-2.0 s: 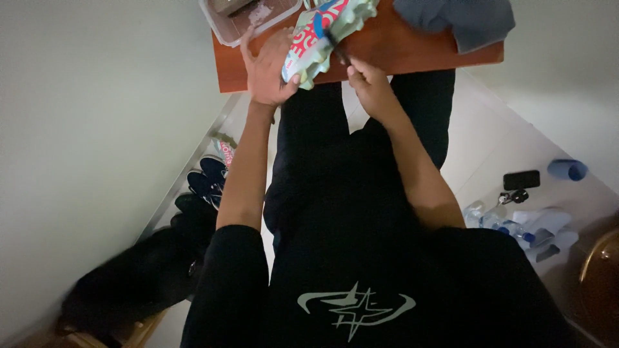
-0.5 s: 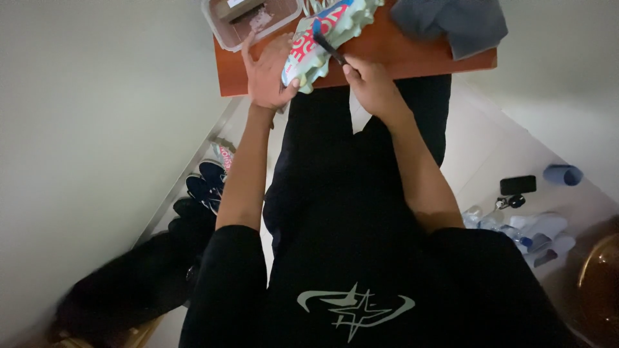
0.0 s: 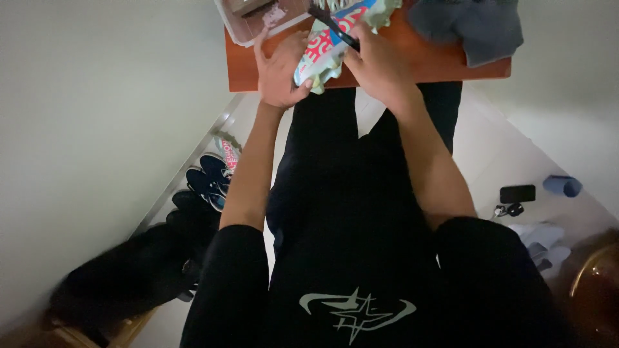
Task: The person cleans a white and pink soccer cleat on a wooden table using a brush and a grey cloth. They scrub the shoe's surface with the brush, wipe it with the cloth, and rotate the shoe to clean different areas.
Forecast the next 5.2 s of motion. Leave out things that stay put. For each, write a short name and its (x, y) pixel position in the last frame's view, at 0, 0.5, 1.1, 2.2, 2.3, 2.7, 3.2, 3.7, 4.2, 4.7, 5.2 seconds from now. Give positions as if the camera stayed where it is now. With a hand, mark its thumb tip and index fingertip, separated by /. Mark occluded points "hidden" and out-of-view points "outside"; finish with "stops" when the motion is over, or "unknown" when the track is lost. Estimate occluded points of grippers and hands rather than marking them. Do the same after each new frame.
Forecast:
white and pink soccer cleat: (346, 19) (327, 44) (331, 48) (351, 15) (352, 15) (350, 18) (341, 29) (347, 26) (328, 37) (348, 17) (347, 17)
black handled brush: (337, 29) (290, 8) (287, 17) stops
grey cloth: (469, 26) (469, 26) (469, 26) hidden hidden (480, 29) (447, 31) (449, 32) (441, 35) (424, 40) (416, 41)
right hand: (346, 50)/(351, 41) (323, 11)/(313, 10) (318, 7)/(316, 9) unknown

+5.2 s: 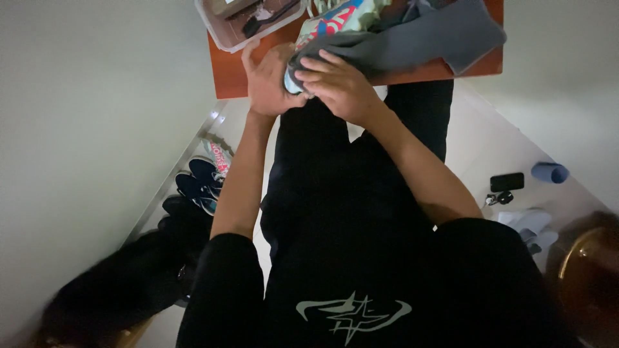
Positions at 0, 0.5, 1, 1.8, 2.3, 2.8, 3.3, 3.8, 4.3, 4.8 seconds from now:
white and pink soccer cleat: (337, 21) (315, 45) (315, 45) (336, 24) (329, 34) (329, 36) (343, 32) (342, 27) (357, 4) (322, 40)
black handled brush: (272, 16) (272, 16) (272, 16) (272, 16) (272, 16) (272, 16) (272, 16) (272, 16) (270, 30) (271, 23)
grey cloth: (406, 42) (424, 39) (425, 41) (413, 46) (437, 40) (430, 42) (434, 40) (470, 39) (463, 34) (463, 34)
left hand: (315, 95)/(300, 51) (318, 94)/(298, 49) (317, 94)/(296, 52) (316, 94)/(300, 50) (316, 95)/(295, 56) (316, 95)/(296, 51) (322, 98)/(305, 55) (326, 78)/(304, 48) (329, 71)/(297, 40) (326, 68)/(297, 37)
right hand: (313, 86)/(301, 81) (344, 56)/(336, 51) (342, 56)/(336, 55) (314, 77)/(307, 79) (368, 41)/(362, 23) (369, 61)/(379, 32) (453, 26)/outside (397, 27)/outside (296, 20)/(296, 17) (301, 8)/(300, 12)

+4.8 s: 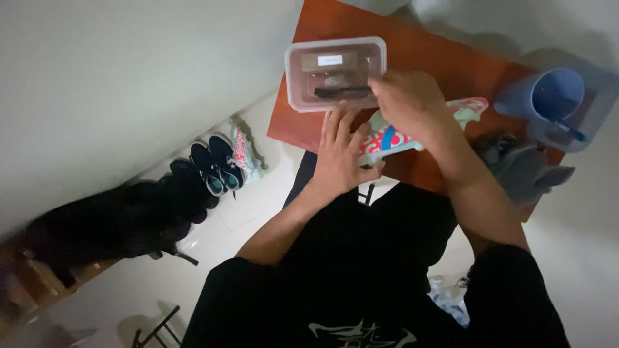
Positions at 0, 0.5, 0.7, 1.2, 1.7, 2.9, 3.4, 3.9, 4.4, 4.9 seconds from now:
white and pink soccer cleat: (390, 138) (389, 139) (391, 139) (409, 127) (424, 135) (423, 135) (422, 138) (419, 137) stops
black handled brush: (348, 92) (346, 96) (345, 85) (416, 101) (482, 156) (464, 141) (445, 137) (464, 143) (423, 150) (443, 144)
left hand: (381, 162)/(368, 127) (383, 163)/(367, 123) (382, 163)/(368, 124) (381, 160)/(371, 123) (409, 161)/(416, 127) (400, 154)/(422, 130) (403, 154)/(421, 130) (400, 164)/(419, 128) (393, 169)/(415, 127) (394, 161)/(416, 129)
right hand: (383, 94)/(381, 96) (382, 100)/(380, 106) (381, 96)/(380, 99) (449, 120)/(445, 105) (499, 171)/(492, 184) (469, 146)/(486, 162) (458, 141)/(470, 160) (461, 160)/(451, 170) (431, 164)/(427, 181) (442, 158)/(436, 168)

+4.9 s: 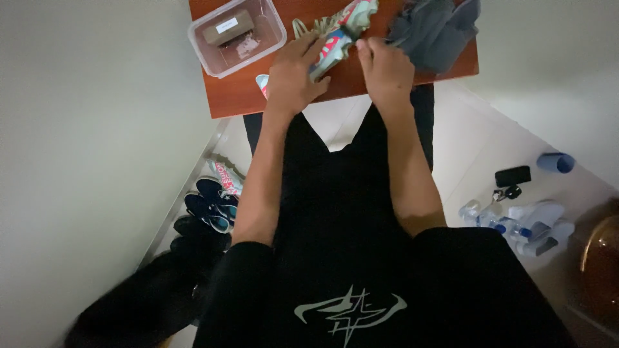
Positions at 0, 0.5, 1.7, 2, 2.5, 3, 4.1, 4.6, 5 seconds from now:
black handled brush: (352, 36) (346, 40) (350, 38) (355, 32) (339, 54) (356, 37) (336, 65) (346, 46) (346, 44)
right hand: (357, 46)/(363, 62) (359, 49)/(366, 68) (357, 50)/(365, 69) (360, 47)/(365, 62) (346, 59)/(356, 78) (363, 50)/(366, 68) (346, 70)/(364, 85) (355, 53)/(366, 70) (353, 51)/(360, 69)

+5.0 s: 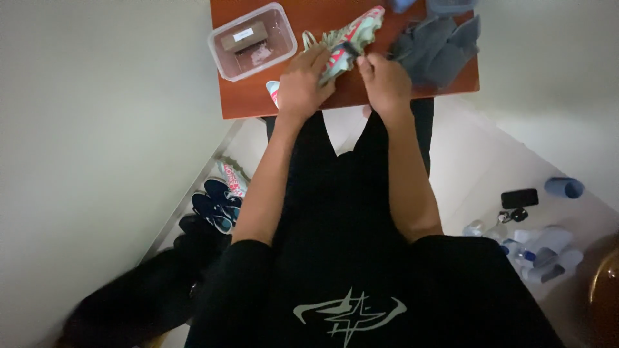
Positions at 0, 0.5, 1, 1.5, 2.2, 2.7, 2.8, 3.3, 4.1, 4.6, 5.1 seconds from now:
black handled brush: (353, 51) (354, 53) (358, 43) (362, 32) (368, 32) (375, 40) (375, 43) (367, 49) (355, 52) stops
left hand: (329, 78)/(329, 48) (333, 78)/(328, 52) (332, 73)/(326, 52) (334, 71)/(326, 51) (333, 68)/(326, 44) (335, 68)/(327, 46) (334, 68)/(327, 49) (332, 69)/(330, 45) (338, 65)/(329, 36) stops

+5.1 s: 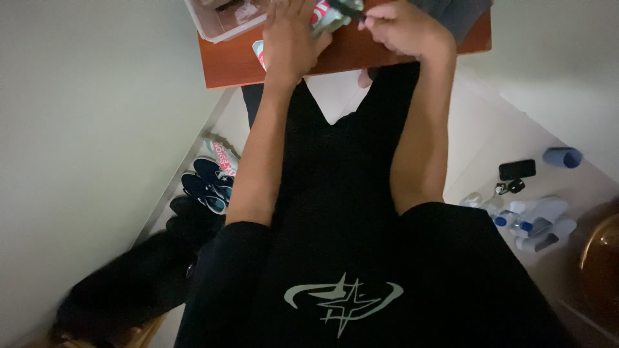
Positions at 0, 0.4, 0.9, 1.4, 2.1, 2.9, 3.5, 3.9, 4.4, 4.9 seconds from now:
white and pink soccer cleat: (325, 14) (323, 11) (331, 4) outside stops
black handled brush: (350, 12) (352, 8) (365, 0) outside (352, 4) (339, 8) (349, 3) (343, 10) outside outside
right hand: (372, 16)/(364, 26) (372, 17)/(363, 25) (378, 15)/(381, 29) (367, 16)/(361, 20) (366, 21)/(360, 30) (357, 16)/(365, 33) (365, 11)/(368, 13) (360, 24)/(358, 37) (375, 12)/(366, 15) (372, 15)/(367, 16)

